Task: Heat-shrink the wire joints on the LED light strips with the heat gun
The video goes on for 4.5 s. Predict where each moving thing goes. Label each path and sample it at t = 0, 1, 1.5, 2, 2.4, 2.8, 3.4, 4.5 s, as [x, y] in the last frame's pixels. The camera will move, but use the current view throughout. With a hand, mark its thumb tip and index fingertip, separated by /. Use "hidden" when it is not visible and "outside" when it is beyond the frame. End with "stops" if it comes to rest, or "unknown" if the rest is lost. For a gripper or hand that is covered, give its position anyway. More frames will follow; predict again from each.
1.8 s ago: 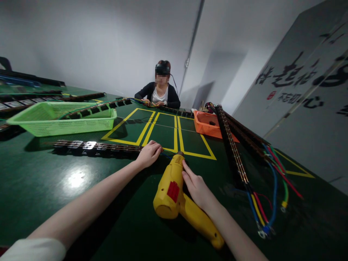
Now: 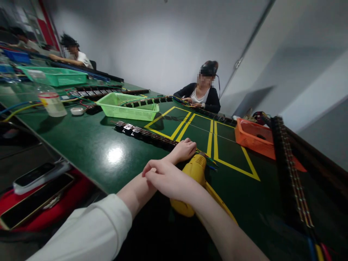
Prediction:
yellow heat gun: [192, 183] [205, 200] [190, 189] [195, 193] [204, 196] [205, 196] [199, 195] [214, 200]
left hand: [197, 148]/[194, 151] [192, 151]/[196, 151] [193, 148]/[196, 151] [194, 148]/[196, 151] [187, 145]/[185, 147] [186, 144]/[185, 145] [188, 145]/[189, 147] [189, 146]/[189, 147]
right hand: [150, 171]/[145, 176] [212, 229]/[222, 232] [196, 216]/[209, 218] [202, 222]/[215, 221] [211, 225]/[223, 229] [205, 225]/[217, 198] [187, 220]/[208, 177] [204, 221]/[223, 182]

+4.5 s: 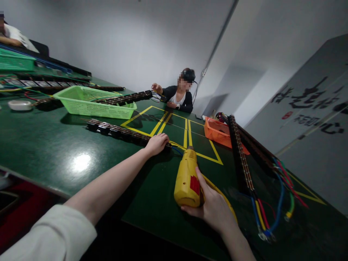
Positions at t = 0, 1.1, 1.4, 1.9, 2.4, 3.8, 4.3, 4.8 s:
yellow heat gun: [191, 183] [182, 181] [182, 184] [166, 202] stops
black LED strip with colored wires: [126, 134] [126, 134] [126, 134] [130, 136] [130, 135] hidden [268, 121] hidden
left hand: [168, 140]/[168, 142] [167, 140]/[168, 141] [166, 136]/[168, 137] [111, 113]/[116, 111] [96, 117]/[97, 114] [104, 121]/[105, 117] [106, 123]/[107, 118] unknown
right hand: [184, 203]/[197, 166] [173, 207]/[189, 164] [174, 214]/[189, 167] [174, 195]/[172, 174] [166, 149]/[167, 141] unknown

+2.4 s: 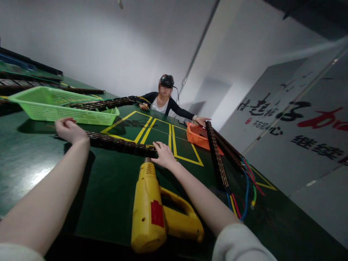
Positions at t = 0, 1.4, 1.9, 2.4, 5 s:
black LED strip with colored wires: [111, 143] hidden [234, 127] hidden [214, 133]
black LED strip with colored wires: [103, 104] [103, 104] [103, 104] [103, 104] [106, 149]
left hand: [69, 124]/[71, 121] [80, 128]/[82, 124] [82, 130]/[84, 125] unknown

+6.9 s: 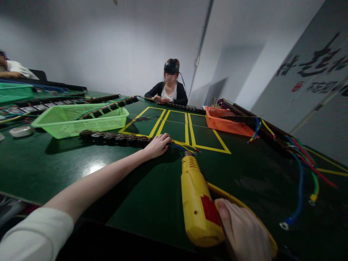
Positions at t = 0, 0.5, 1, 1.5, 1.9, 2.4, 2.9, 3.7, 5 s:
yellow heat gun: [204, 205] [189, 201] [208, 211] [218, 220] [214, 213] [206, 210] [233, 211] [208, 202] [243, 218]
black LED strip with colored wires: [126, 140] [133, 143] [122, 151] [118, 150] [130, 149] [127, 149] [126, 148] [124, 154] [129, 145]
left hand: [167, 145]/[171, 143] [177, 147]/[182, 146] [178, 145]/[183, 143] [176, 155]/[184, 153] [181, 157]/[187, 155] [177, 155]/[182, 152] [177, 154]/[182, 150] [182, 153]/[183, 150] [184, 153]/[186, 152]
right hand: [223, 204]/[215, 203] [206, 198]/[200, 200] [225, 210]/[215, 205] [239, 219]/[224, 212] [234, 212]/[221, 207] [227, 212]/[216, 208] [253, 217]/[246, 213] [227, 207]/[229, 213] [272, 222]/[268, 218]

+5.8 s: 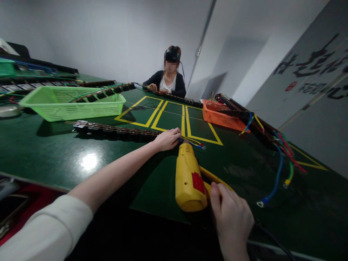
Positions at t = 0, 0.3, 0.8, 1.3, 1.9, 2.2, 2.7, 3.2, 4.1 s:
yellow heat gun: [194, 181] [192, 180] [216, 191] [214, 189] [190, 178] [201, 183] [215, 189] [186, 179] [219, 193]
right hand: [214, 186]/[215, 194] [211, 184]/[211, 192] [235, 194]/[235, 201] [235, 194]/[234, 198] [204, 182]/[206, 187] [219, 185]/[219, 194] [247, 206]/[240, 199] [200, 198]/[210, 189] [247, 200]/[243, 200]

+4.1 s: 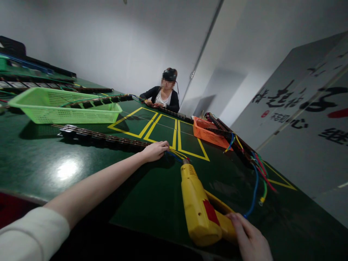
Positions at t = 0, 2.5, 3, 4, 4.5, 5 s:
yellow heat gun: [203, 208] [204, 208] [169, 193] [204, 211] [195, 204] [171, 192]
left hand: [163, 152]/[168, 152] [164, 154]/[168, 152] [165, 155]/[168, 152] [166, 153]/[168, 153] [170, 153]/[169, 154] [169, 147]/[169, 153]
right hand: [228, 215]/[225, 216] [225, 222]/[226, 219] [181, 216]/[190, 201] [229, 222]/[227, 217] [221, 218]/[216, 214] [195, 203]/[192, 207]

